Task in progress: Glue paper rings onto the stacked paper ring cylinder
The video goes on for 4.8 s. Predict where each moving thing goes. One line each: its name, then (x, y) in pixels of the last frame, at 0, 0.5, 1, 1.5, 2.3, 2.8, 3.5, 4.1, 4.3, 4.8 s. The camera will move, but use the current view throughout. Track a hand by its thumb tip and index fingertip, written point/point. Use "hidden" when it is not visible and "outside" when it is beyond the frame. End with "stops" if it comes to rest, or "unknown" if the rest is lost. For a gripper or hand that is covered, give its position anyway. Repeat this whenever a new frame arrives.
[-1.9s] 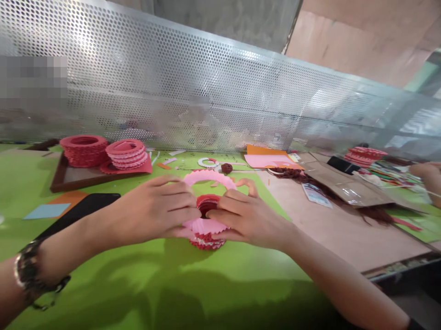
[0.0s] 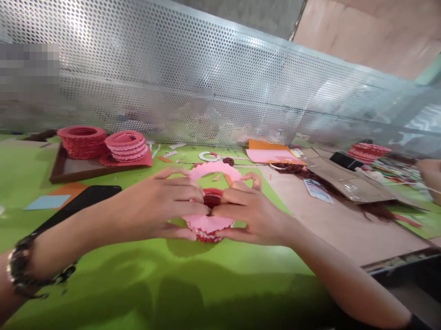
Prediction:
pink pleated paper ring: (212, 196) (212, 195) (211, 198) (207, 200) (208, 199) (208, 202) (210, 201) (208, 200) (207, 205) (206, 205)
left hand: (204, 227)/(200, 219) (206, 223)/(198, 219) (199, 227)/(196, 223) (205, 237)/(190, 227) (211, 225)/(191, 224) (197, 219)/(194, 219) (199, 235)/(196, 222) (205, 230)/(192, 226) (199, 246)/(192, 230) (199, 238)/(186, 232)
right hand: (213, 232)/(211, 220) (208, 239)/(212, 219) (215, 239)/(215, 221) (208, 247)/(208, 226) (212, 242)/(214, 221) (217, 252)/(213, 224) (216, 245)/(213, 221) (211, 237)/(212, 218) (220, 237)/(213, 221) (213, 233)/(209, 222)

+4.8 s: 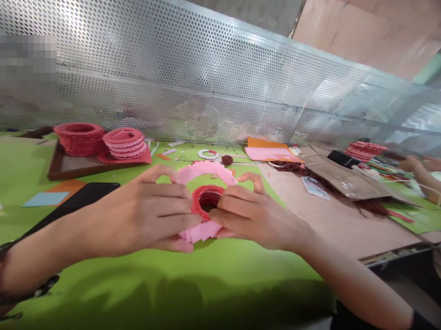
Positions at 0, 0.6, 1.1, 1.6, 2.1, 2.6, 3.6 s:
pink pleated paper ring: (205, 201) (205, 206) (205, 208) (209, 195) (213, 203) (214, 206) (211, 201)
left hand: (199, 232)/(186, 227) (186, 243)/(213, 166) (190, 231)/(216, 176) (204, 221)/(216, 164) (207, 228)/(215, 176) (204, 221)/(215, 183) (208, 222)/(208, 177)
right hand: (212, 228)/(208, 217) (218, 232)/(214, 221) (221, 224)/(215, 225) (228, 193)/(221, 160) (226, 194)/(221, 177) (227, 199)/(223, 187) (232, 189)/(224, 188)

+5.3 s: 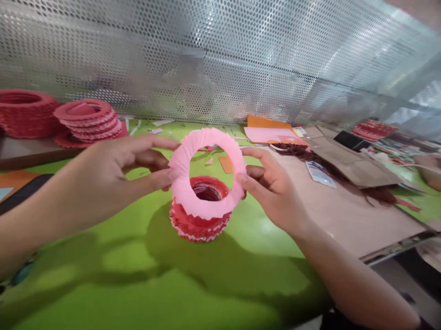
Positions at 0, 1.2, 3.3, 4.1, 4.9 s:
pink pleated paper ring: (208, 173) (207, 197) (209, 199) (203, 203) (202, 201)
right hand: (234, 174)/(235, 158) (222, 188)/(213, 175) (221, 189)/(215, 178) (218, 191)/(217, 185) (217, 197)/(211, 180)

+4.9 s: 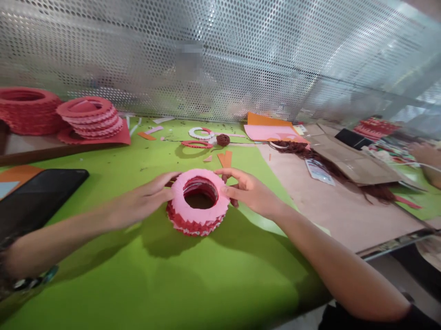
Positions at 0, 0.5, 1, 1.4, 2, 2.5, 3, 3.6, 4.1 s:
right hand: (214, 191)/(209, 176) (212, 184)/(199, 183) (214, 191)/(212, 200) (213, 190)/(208, 176) (205, 235)/(205, 175) (202, 234)/(204, 177) (201, 231)/(207, 176) (206, 211)/(207, 172) (214, 201)/(211, 169)

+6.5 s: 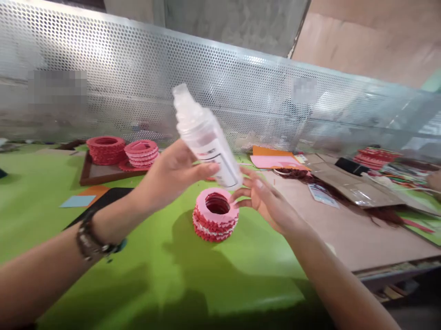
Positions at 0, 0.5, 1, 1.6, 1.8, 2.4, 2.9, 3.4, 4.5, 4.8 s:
clear glue bottle: (209, 140) (255, 158) (267, 167) (255, 162) (246, 164) (227, 165) (227, 167) (231, 167) (236, 167) (239, 168)
left hand: (221, 168)/(219, 153) (271, 181)/(267, 165) (176, 175)/(177, 174) (190, 192)/(192, 180) (200, 201)/(202, 181) (204, 206)/(213, 193) stops
right hand: (247, 179)/(227, 172) (293, 156)/(268, 163) (272, 161)/(279, 170) (256, 149)/(257, 161) (245, 153)/(246, 168) (224, 162)/(221, 169) (222, 166)/(221, 176) (226, 165)/(222, 173) (229, 166)/(229, 174) (231, 166)/(233, 175)

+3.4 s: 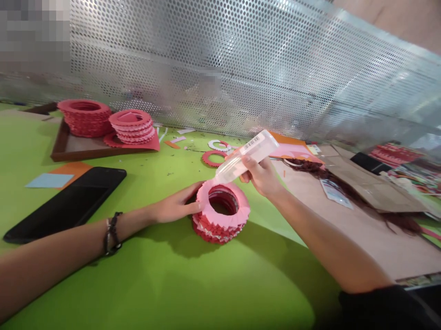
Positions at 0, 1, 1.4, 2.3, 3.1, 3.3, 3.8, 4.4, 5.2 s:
clear glue bottle: (247, 157) (253, 158) (257, 159) (274, 166) (297, 168) (298, 172) (282, 175) (282, 179) (279, 175)
left hand: (210, 204)/(219, 184) (211, 204)/(219, 183) (211, 204)/(220, 183) (210, 204)/(220, 183) (209, 204)/(217, 182) (212, 202)/(217, 181) (213, 191)/(220, 177) (213, 190)/(218, 178) unknown
right hand: (242, 154)/(233, 163) (246, 156)/(241, 164) (250, 157)/(247, 166) (263, 165)/(261, 174) (293, 169)/(278, 175) (301, 173)/(280, 177) (288, 163)/(271, 171) (285, 166)/(262, 177) (285, 166)/(261, 174)

